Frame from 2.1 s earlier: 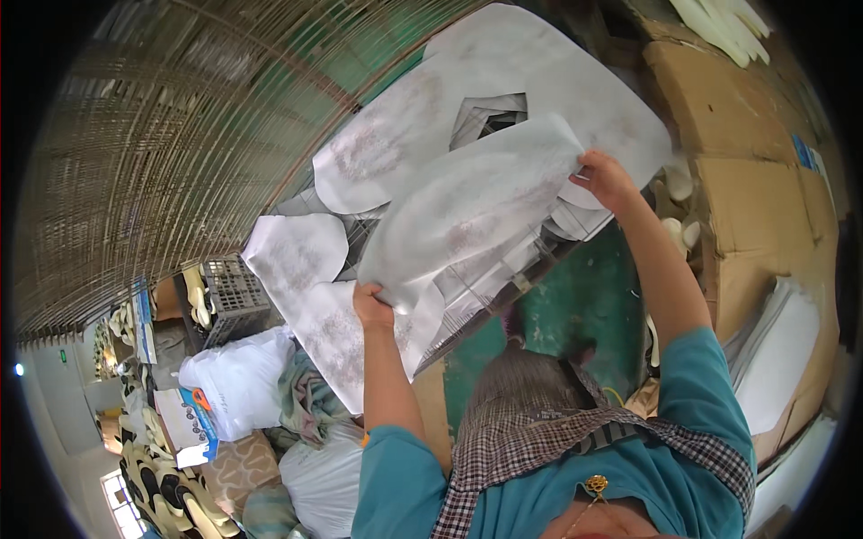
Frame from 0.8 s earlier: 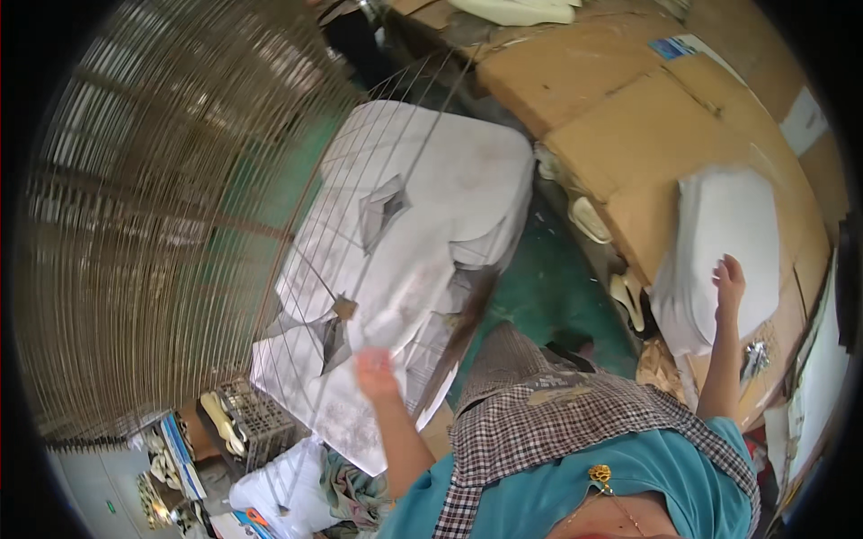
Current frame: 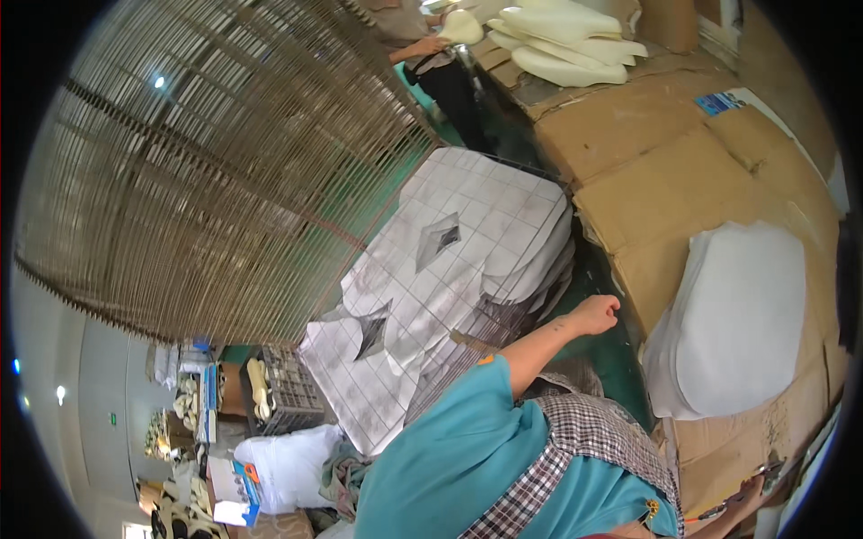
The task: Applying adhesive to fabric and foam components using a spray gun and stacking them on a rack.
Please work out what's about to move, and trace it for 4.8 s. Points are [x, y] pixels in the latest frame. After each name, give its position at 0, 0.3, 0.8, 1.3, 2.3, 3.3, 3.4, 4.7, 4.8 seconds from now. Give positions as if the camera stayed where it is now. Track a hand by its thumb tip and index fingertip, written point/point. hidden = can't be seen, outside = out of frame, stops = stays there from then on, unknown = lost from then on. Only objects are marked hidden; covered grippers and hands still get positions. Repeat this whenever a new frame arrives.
metal spray gun: [766, 476] [739, 486] [711, 537] [685, 419] [666, 386] outside outside outside outside
left hand: [608, 319]/[610, 307] [590, 324]/[594, 315] [554, 327]/[556, 327] [663, 323]/[668, 322] [668, 357]/[666, 356] [569, 330]/[568, 333] [570, 330]/[569, 333] [695, 331]/[686, 321] [696, 330]/[685, 322]
right hand: [761, 467]/[768, 463] [718, 502]/[742, 489] [689, 534]/[715, 526] [667, 441]/[698, 413] [648, 407]/[669, 362] outside outside outside outside

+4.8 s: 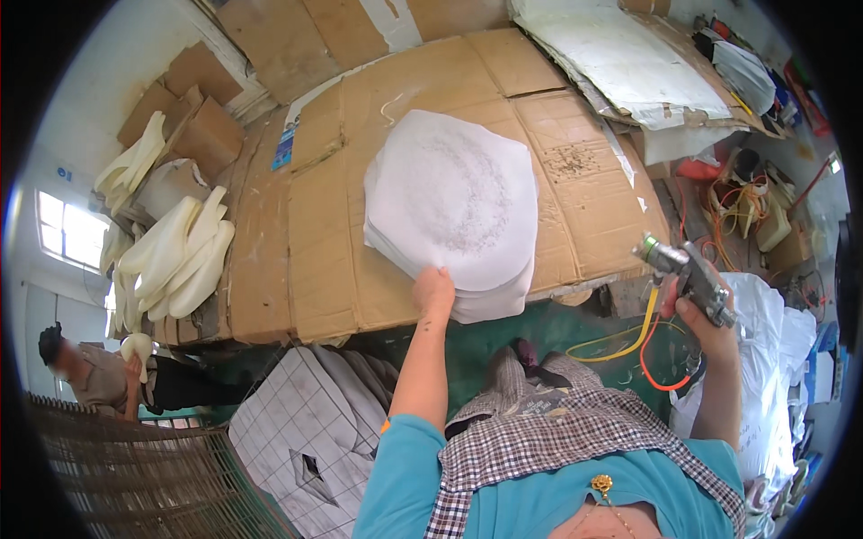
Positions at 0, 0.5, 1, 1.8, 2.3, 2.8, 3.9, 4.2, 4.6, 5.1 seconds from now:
metal spray gun: [690, 276] [685, 257] [683, 287] [707, 329] [689, 318] [702, 307] [697, 274] [701, 278] [658, 188] [600, 155]
white fabric sheet: [453, 199] [451, 192] [297, 337] [284, 411] [286, 389] [295, 408] [305, 372] [306, 373] [308, 378] [322, 387]
left hand: [446, 269]/[437, 278] [446, 247]/[439, 243] [241, 330]/[220, 317] [228, 433]/[200, 411] [256, 430]/[225, 412] [251, 412]/[223, 398] [266, 333]/[258, 307] [273, 317]/[271, 293] [222, 394]/[221, 366] [192, 486]/[183, 459]
right hand: [679, 307]/[681, 256] [682, 279]/[674, 251] [678, 317]/[672, 267] [702, 357]/[703, 307] [680, 352]/[677, 301] [694, 339]/[695, 286] [694, 296]/[689, 247] [700, 300]/[690, 252] [648, 207]/[645, 188] [406, 289]/[388, 307]

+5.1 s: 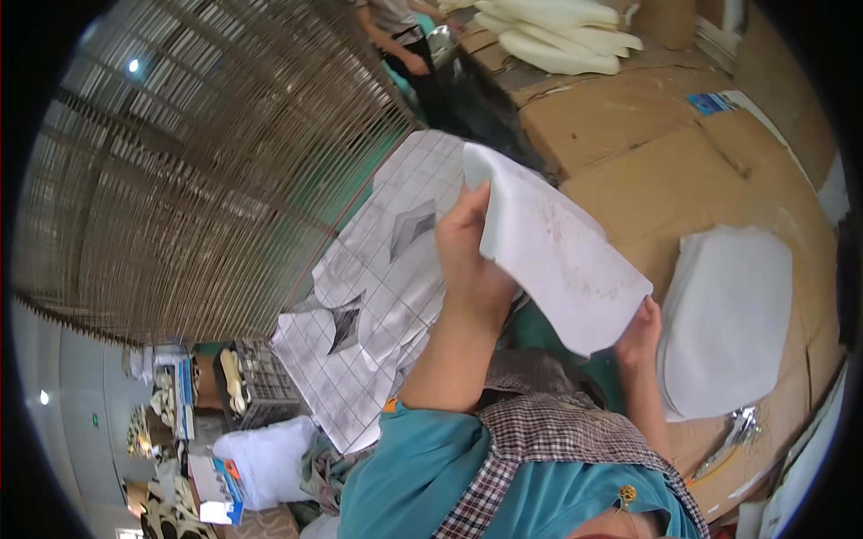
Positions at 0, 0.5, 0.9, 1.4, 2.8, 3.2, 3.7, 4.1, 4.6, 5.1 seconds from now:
metal spray gun: [740, 427] [740, 427] [740, 427] [740, 427] hidden hidden [728, 386] [712, 407] [695, 461] [644, 478]
white fabric sheet: [556, 253] [465, 187] [411, 164] stops
white fabric sheet: [731, 318] [731, 318] [731, 318] [702, 289] [465, 184] [461, 195] [466, 193] [477, 198] stops
left hand: [477, 197]/[497, 181] [376, 191]/[384, 185] [356, 212]/[352, 214] [557, 282]/[559, 280] [428, 250]/[425, 234] [453, 261]/[450, 260] [461, 250]/[463, 251] [482, 263]/[480, 264] [533, 294]/[535, 292] [537, 308]/[540, 308]
right hand: [642, 297]/[623, 284] [534, 148]/[531, 136] [493, 174]/[497, 164] [663, 331]/[670, 336] [531, 134]/[533, 138] [545, 163]/[547, 164] [713, 377]/[720, 373] [690, 429]/[710, 421] [681, 457]/[685, 455] [631, 478]/[664, 463]

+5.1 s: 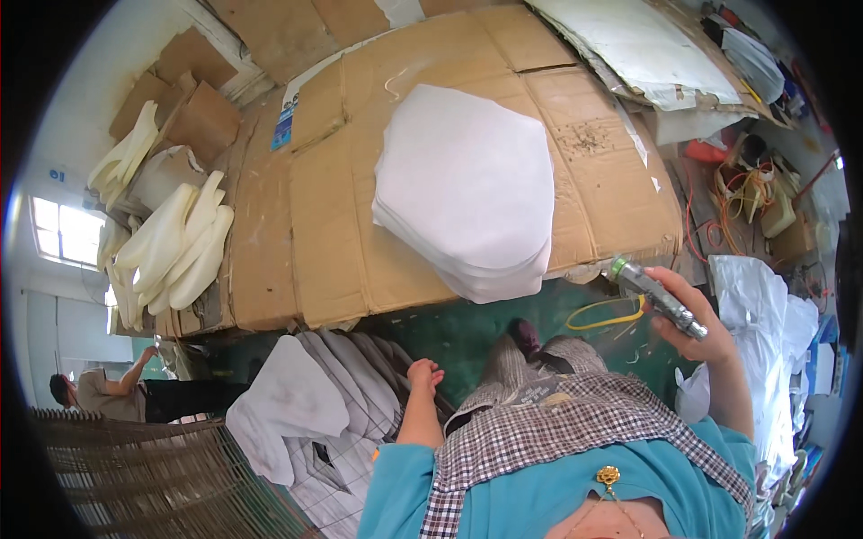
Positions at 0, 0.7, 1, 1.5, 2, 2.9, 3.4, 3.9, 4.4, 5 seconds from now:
metal spray gun: [659, 296] [696, 310] [720, 279] [703, 309] [713, 271] [720, 294] [729, 308] [740, 303] [702, 258] [720, 313]
white fabric sheet: [465, 179] [465, 179] [465, 179] [465, 179] [467, 174] [401, 246] [306, 386] [317, 390] [325, 389] [324, 387]
left hand: [430, 365]/[431, 361] [428, 370]/[429, 365] [435, 369]/[435, 365] [443, 265]/[435, 264] [460, 246]/[454, 255] [339, 263]/[354, 223] [288, 319]/[303, 279] [284, 337]/[297, 299] [276, 353]/[286, 315] [275, 359]/[287, 322]
right hand: [656, 325]/[651, 275] [689, 338]/[686, 281] [709, 306]/[711, 257] [698, 332]/[700, 277] [703, 306]/[705, 255] [722, 321]/[717, 272] [722, 332]/[721, 292] [727, 342]/[732, 293] [697, 297]/[691, 262] [709, 353]/[712, 311]

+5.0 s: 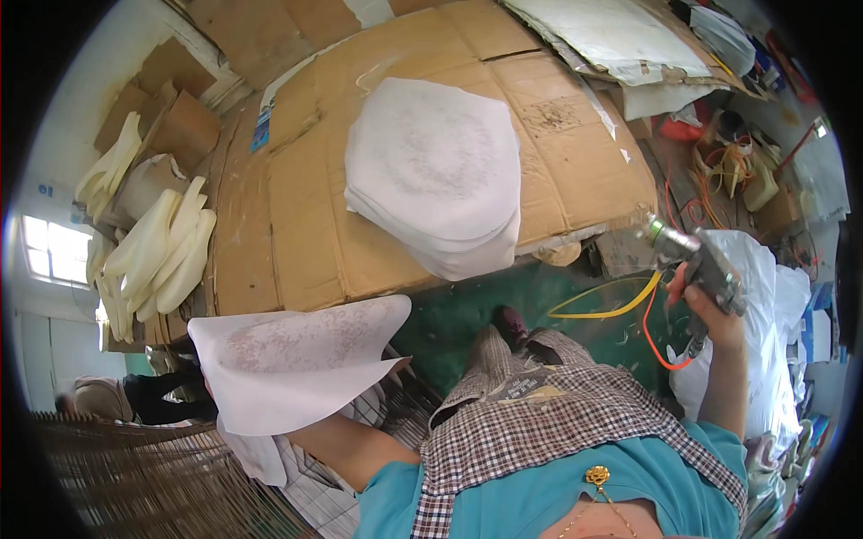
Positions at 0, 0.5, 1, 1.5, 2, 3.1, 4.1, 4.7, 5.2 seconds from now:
metal spray gun: [699, 260] [727, 276] [607, 115] [549, 146] stops
white fabric sheet: [297, 358] [308, 373] [339, 387] [404, 452] [380, 537] outside stops
white fabric sheet: [436, 160] [436, 160] [436, 160] [436, 160] [436, 160] [428, 161] [467, 216] [441, 518] [483, 520]
left hand: [248, 332]/[260, 296] [246, 362]/[254, 325] [259, 417]/[264, 374] [356, 537]/[347, 521] outside [410, 521]/[405, 519] [459, 337]/[442, 326] outside outside
right hand: [690, 293]/[688, 253] [715, 308]/[714, 277] [597, 126]/[595, 116] [425, 339]/[411, 340] [408, 481]/[409, 475] [454, 259]/[453, 248] [472, 145]/[475, 145] [418, 491]/[417, 490] [470, 441]/[469, 437]

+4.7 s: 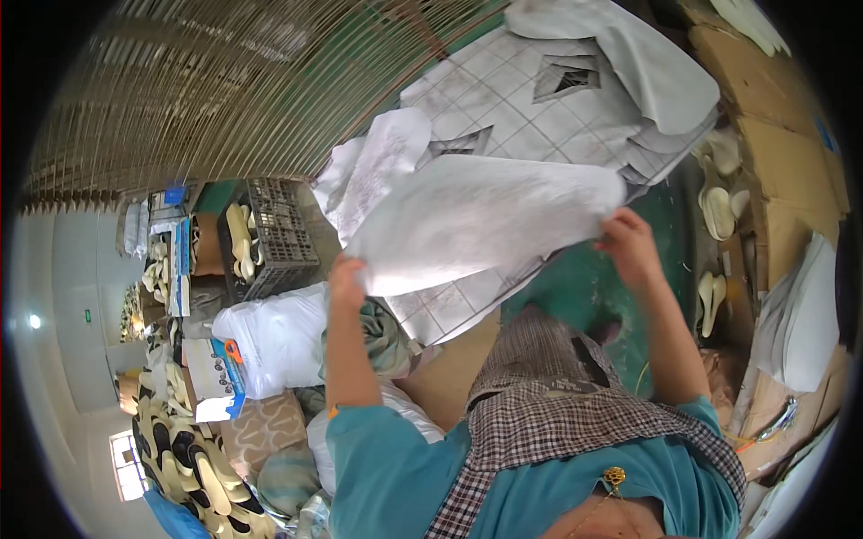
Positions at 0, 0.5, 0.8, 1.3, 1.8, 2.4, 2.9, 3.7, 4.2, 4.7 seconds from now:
metal spray gun: [782, 418] [782, 418] [782, 418] [784, 406] [782, 474] [758, 517] [757, 524] [748, 536] [757, 526] hidden
white fabric sheet: [479, 218] [438, 257] [438, 257] hidden hidden hidden hidden hidden hidden hidden
white fabric sheet: [806, 317] [806, 317] [806, 317] [806, 317] [806, 317] [806, 317] [806, 317] [788, 283] stops
left hand: [360, 263]/[359, 243] [356, 285]/[355, 283] [481, 200]/[475, 187] [773, 336]/[793, 328] [758, 300]/[770, 291] [712, 252]/[715, 245] [741, 263]/[745, 257] [786, 288]/[782, 281] [783, 299]/[780, 292] [785, 334]/[786, 320]
right hand: [605, 221]/[605, 220] [619, 283]/[620, 281] [752, 380]/[750, 382] [768, 405]/[782, 409] [773, 470]/[779, 467] [743, 515]/[760, 505] [741, 523]/[758, 513] [736, 533]/[749, 527] [742, 528]/[756, 518] [748, 527]/[757, 520]

